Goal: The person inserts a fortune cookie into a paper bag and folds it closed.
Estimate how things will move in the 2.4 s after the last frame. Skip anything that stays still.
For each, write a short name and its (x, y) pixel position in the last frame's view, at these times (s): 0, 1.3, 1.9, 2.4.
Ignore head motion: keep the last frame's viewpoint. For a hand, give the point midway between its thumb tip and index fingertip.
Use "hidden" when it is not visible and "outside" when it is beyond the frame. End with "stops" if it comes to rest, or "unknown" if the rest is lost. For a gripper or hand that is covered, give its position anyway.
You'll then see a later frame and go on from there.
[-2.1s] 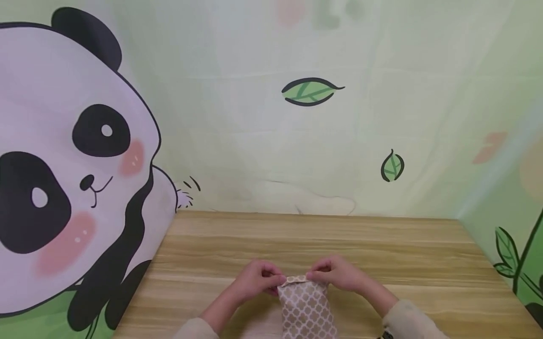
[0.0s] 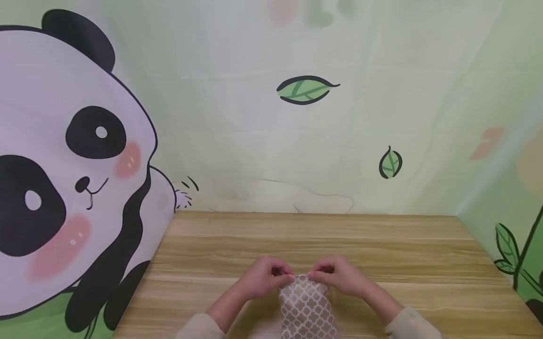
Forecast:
right hand: (304, 269) (313, 273) stops

